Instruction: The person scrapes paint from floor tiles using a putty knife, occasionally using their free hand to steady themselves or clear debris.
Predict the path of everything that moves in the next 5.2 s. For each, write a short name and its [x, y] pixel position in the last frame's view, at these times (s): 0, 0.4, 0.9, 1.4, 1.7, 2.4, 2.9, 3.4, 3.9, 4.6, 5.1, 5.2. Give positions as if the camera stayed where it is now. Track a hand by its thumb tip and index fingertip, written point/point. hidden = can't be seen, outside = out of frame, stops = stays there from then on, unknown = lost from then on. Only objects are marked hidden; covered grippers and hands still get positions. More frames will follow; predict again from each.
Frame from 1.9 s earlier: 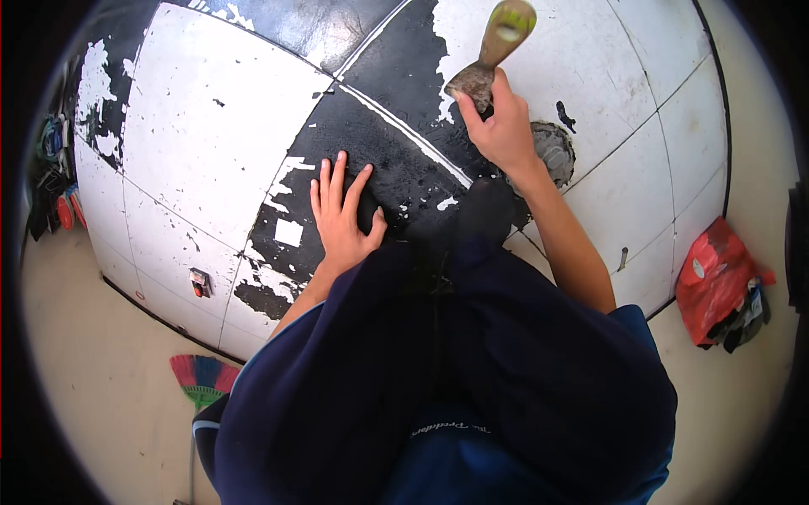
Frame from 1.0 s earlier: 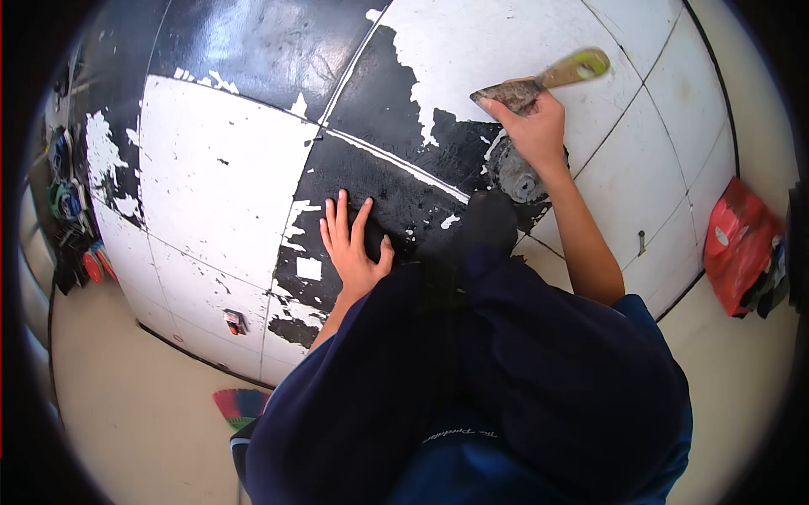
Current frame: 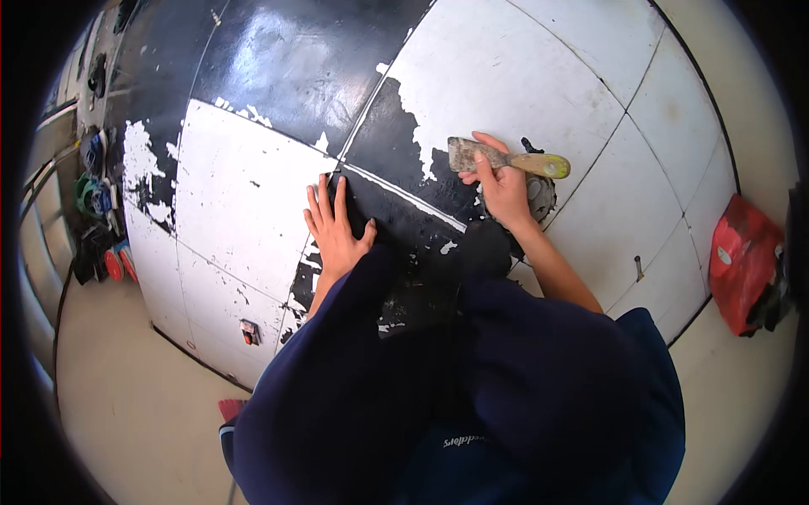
putty knife with yellow-green handle: [508, 160] [477, 150] [484, 134] [468, 131] [465, 124] [497, 94] [496, 97] [469, 104] [473, 108] [495, 102] [476, 104] [494, 101]
right hand: [477, 157]/[472, 139] [435, 142]/[440, 127] [445, 123]/[449, 114] [432, 124]/[434, 111] [434, 117]/[435, 103] [442, 102]/[441, 95] [445, 102]/[446, 104] [429, 108]/[432, 114] [434, 111]/[436, 113] [446, 104]/[446, 108] [434, 109]/[437, 116] [438, 107]/[440, 112]

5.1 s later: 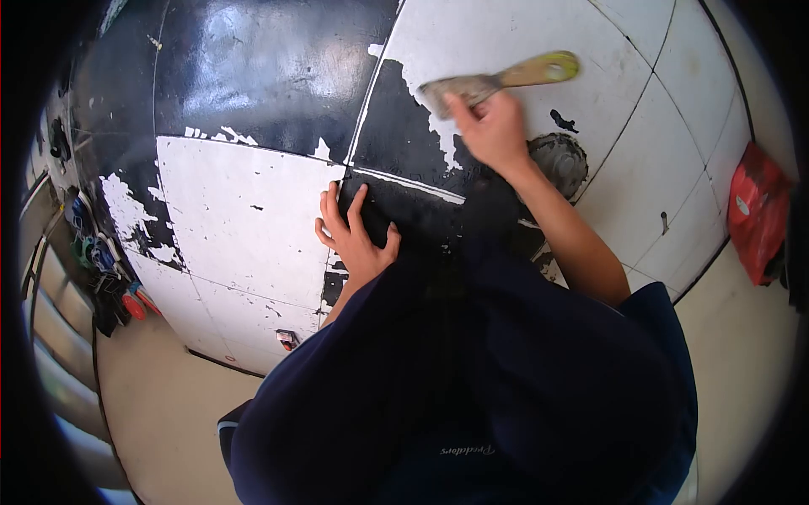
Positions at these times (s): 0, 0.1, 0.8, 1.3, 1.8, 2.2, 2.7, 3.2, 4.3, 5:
putty knife with yellow-green handle: [499, 81] [521, 75] [486, 88] [488, 100] [504, 96] [481, 112] [501, 93] [531, 67] [443, 86] [508, 156]
right hand: [451, 93]/[453, 98] [455, 89]/[457, 93] [452, 100]/[459, 104] [446, 101]/[458, 106] [452, 111]/[462, 124] [446, 109]/[454, 119] [451, 100]/[457, 103] [459, 87]/[466, 99] [416, 103]/[434, 112] [459, 158]/[456, 149]

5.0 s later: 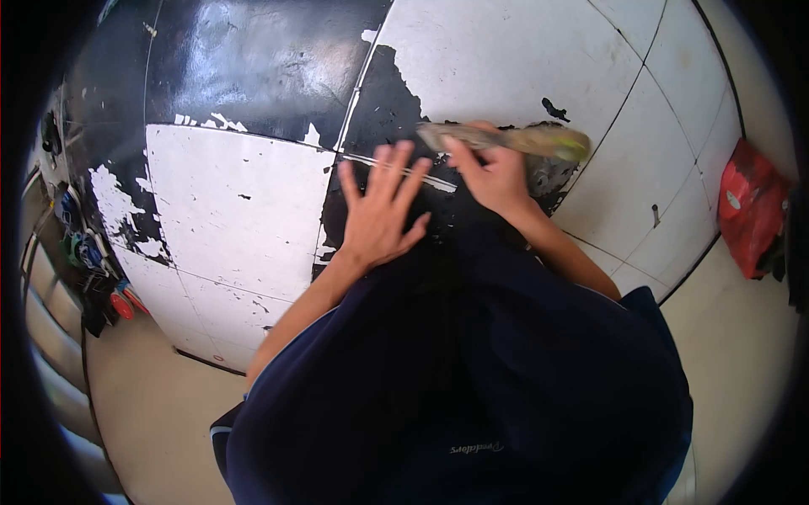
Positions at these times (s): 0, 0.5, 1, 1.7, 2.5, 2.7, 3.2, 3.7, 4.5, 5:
putty knife with yellow-green handle: [501, 140] [556, 174] [544, 154] [516, 109] [483, 95] [500, 83] [486, 94] [487, 94] [497, 88] [477, 97]
left hand: [424, 216]/[425, 163] [331, 111]/[276, 77] [388, 235]/[380, 189] [375, 229]/[377, 188] [375, 228]/[376, 189] unknown
right hand: [451, 142]/[448, 133] [508, 163]/[511, 143] [542, 143]/[518, 132] [499, 107]/[503, 94] [490, 92]/[484, 83] [502, 85]/[495, 77] [499, 91]/[490, 81] [496, 89]/[492, 83] [489, 92]/[486, 83] [484, 95]/[480, 86]

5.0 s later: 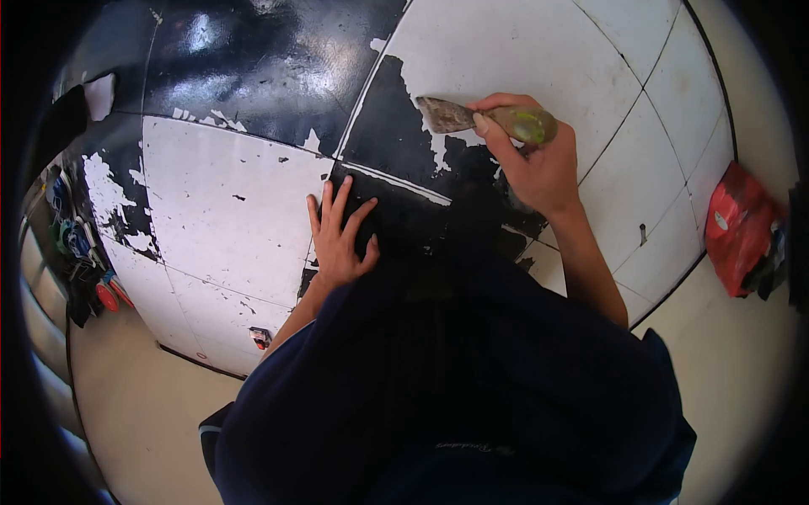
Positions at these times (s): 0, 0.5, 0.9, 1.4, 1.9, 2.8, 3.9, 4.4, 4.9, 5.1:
putty knife with yellow-green handle: [483, 119] [485, 116] [481, 114] [511, 84] [479, 100] [468, 85] [479, 87] [507, 74] [522, 111] [500, 143]
right hand: [490, 117]/[487, 108] [486, 116]/[484, 106] [481, 114]/[478, 106] [504, 87]/[500, 80] [479, 100]/[477, 90] [476, 82]/[469, 72] [483, 80]/[480, 74] [497, 78]/[493, 68] [531, 118]/[527, 101] [513, 175]/[515, 143]

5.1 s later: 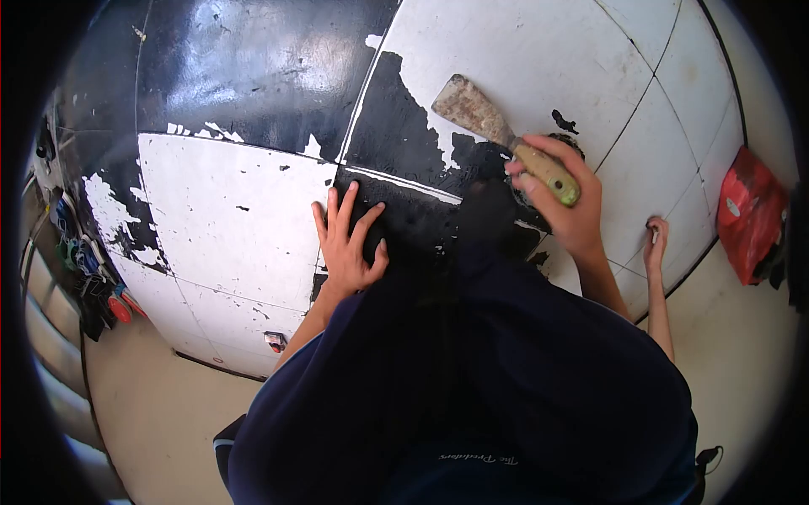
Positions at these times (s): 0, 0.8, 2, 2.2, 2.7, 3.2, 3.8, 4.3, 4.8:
putty knife with yellow-green handle: [511, 141] [466, 144] [482, 138] [470, 130] [477, 99] [483, 83] [483, 76] [450, 50] [467, 26]
right hand: [525, 175]/[526, 141] [477, 173]/[483, 141] [483, 154]/[488, 124] [495, 160]/[496, 127] [507, 127]/[495, 96] [507, 102]/[497, 77] [502, 95]/[488, 69] [466, 51]/[476, 31] [472, 25]/outside

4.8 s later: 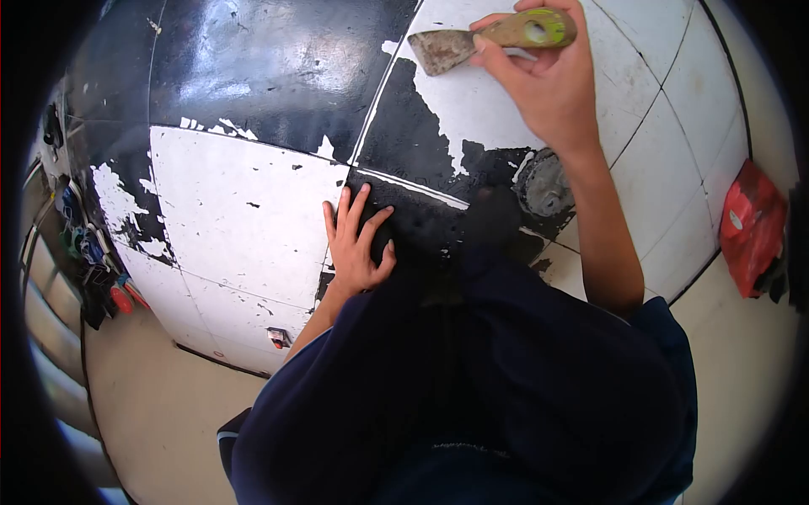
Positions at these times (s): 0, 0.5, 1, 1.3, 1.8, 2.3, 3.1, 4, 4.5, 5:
putty knife with yellow-green handle: [483, 39] [492, 39] [475, 39] [494, 27] [517, 23] [460, 38] [466, 26] [424, 29] [425, 32] [438, 19]
right hand: [487, 39]/[523, 4] [483, 39]/[499, 10] [438, 45]/[448, 24] [458, 38]/[464, 34] [467, 34]/[480, 33] [446, 45]/[460, 47] [439, 41]/[460, 38] [425, 32]/[437, 13] [413, 46]/[430, 36] [437, 17]/outside

